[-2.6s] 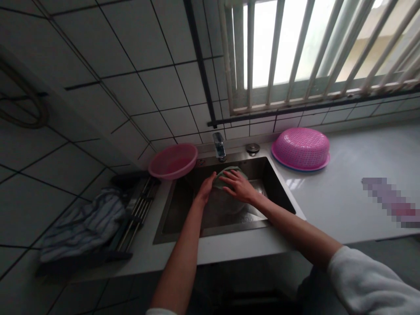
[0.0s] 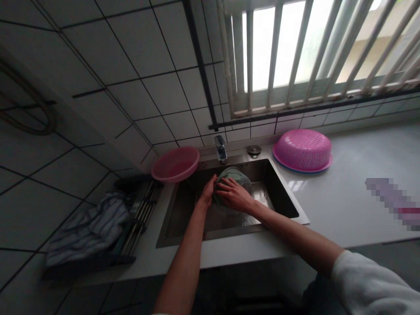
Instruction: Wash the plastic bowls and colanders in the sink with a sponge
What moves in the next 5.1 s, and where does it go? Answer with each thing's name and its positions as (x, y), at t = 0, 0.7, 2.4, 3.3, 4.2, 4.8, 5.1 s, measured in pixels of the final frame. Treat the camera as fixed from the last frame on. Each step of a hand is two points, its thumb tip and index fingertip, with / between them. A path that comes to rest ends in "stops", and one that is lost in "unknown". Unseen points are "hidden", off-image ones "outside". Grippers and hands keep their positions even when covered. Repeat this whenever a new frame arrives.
green cleaning cloth: (227, 183) (229, 175) (226, 183) (228, 177) (229, 180) (227, 180) (229, 177)
right hand: (223, 197)/(214, 192) (230, 186)/(225, 175) (221, 204)/(213, 195) (228, 189)/(224, 177) (225, 198)/(217, 188) (226, 194)/(220, 183) (231, 184)/(229, 173)

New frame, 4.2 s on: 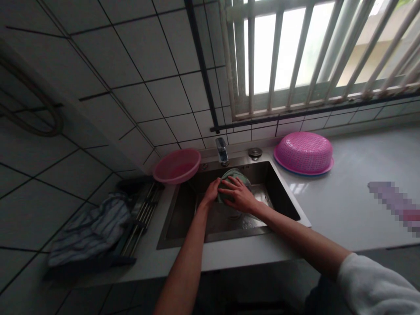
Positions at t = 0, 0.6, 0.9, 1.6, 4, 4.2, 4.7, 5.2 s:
translucent white colander: (234, 193) (232, 195) (231, 196) (231, 194) (232, 195) (230, 196) (225, 198) (235, 195)
right hand: (226, 200)/(218, 190) (227, 197)/(221, 185) (232, 186)/(230, 176) (228, 191)/(224, 180) (229, 195)/(223, 183) (234, 183)/(233, 173) (227, 193)/(222, 183) (223, 203)/(216, 193)

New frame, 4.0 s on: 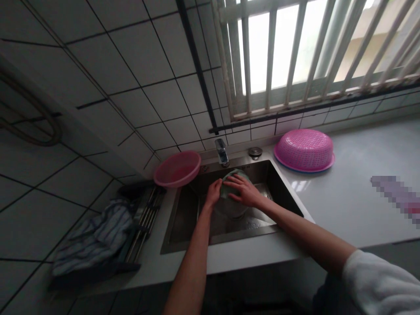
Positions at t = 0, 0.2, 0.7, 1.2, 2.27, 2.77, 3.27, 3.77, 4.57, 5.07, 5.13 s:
right hand: (230, 195)/(224, 184) (236, 183)/(234, 173) (229, 194)/(223, 184) (225, 203)/(218, 194) (236, 184)/(231, 175) (230, 190)/(225, 181) (228, 195)/(219, 190) (226, 201)/(218, 195) (229, 199)/(219, 193) (233, 185)/(229, 176) (235, 184)/(231, 175)

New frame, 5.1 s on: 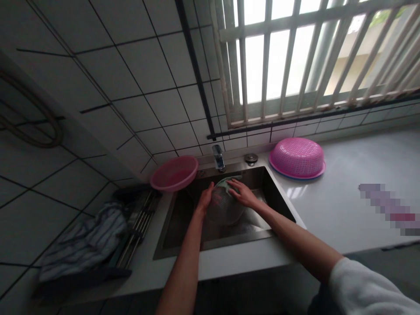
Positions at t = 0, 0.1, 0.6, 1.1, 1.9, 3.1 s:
right hand: (229, 191)/(226, 181) (231, 189)/(228, 180) (227, 197)/(219, 188) (224, 204)/(214, 197) (229, 195)/(222, 184) (230, 190)/(227, 180)

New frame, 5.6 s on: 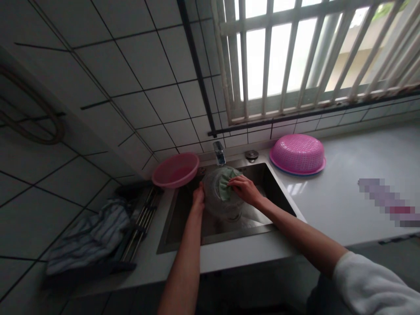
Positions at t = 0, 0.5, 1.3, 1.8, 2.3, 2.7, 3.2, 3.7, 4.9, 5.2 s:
translucent white colander: (222, 193) (217, 205) (176, 168) (172, 168) stops
green cleaning cloth: (227, 183) hidden hidden hidden (243, 197) hidden hidden hidden (252, 176) (249, 177)
bright pink colander: (298, 153) (298, 153) (298, 153) (298, 153) (298, 153) (296, 153) (301, 145) hidden (230, 185) (226, 183)
left hand: (202, 179)/(207, 186) (217, 187)/(207, 196) (188, 171)/(181, 175) (189, 181)/(185, 179) (209, 178)/(209, 167) (217, 189)/(221, 189) (218, 190)/(223, 190) (219, 190)/(223, 189) (210, 173)/(207, 162) (224, 159)/(228, 149)

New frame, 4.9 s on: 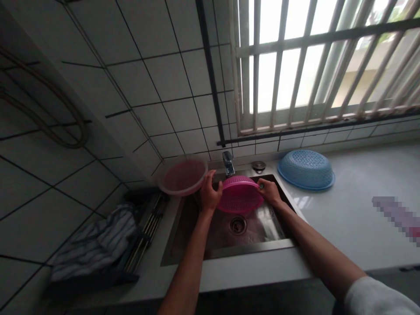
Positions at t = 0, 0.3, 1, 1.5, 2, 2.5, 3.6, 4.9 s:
green cleaning cloth: (261, 186) (257, 187) hidden hidden (250, 189) (252, 190) (257, 189) (257, 191)
left hand: (220, 181)/(217, 170) (234, 168)/(238, 158) (228, 157)/(235, 152) (219, 185)/(220, 186) (220, 194)/(219, 187) (226, 196)/(218, 184) (215, 193)/(214, 190) (219, 194)/(218, 185)
right hand: (255, 187)/(257, 187) (253, 187)/(254, 187) (251, 189)/(251, 188) (252, 188)/(252, 187) (246, 191)/(248, 188) (251, 192)/(250, 191) stops

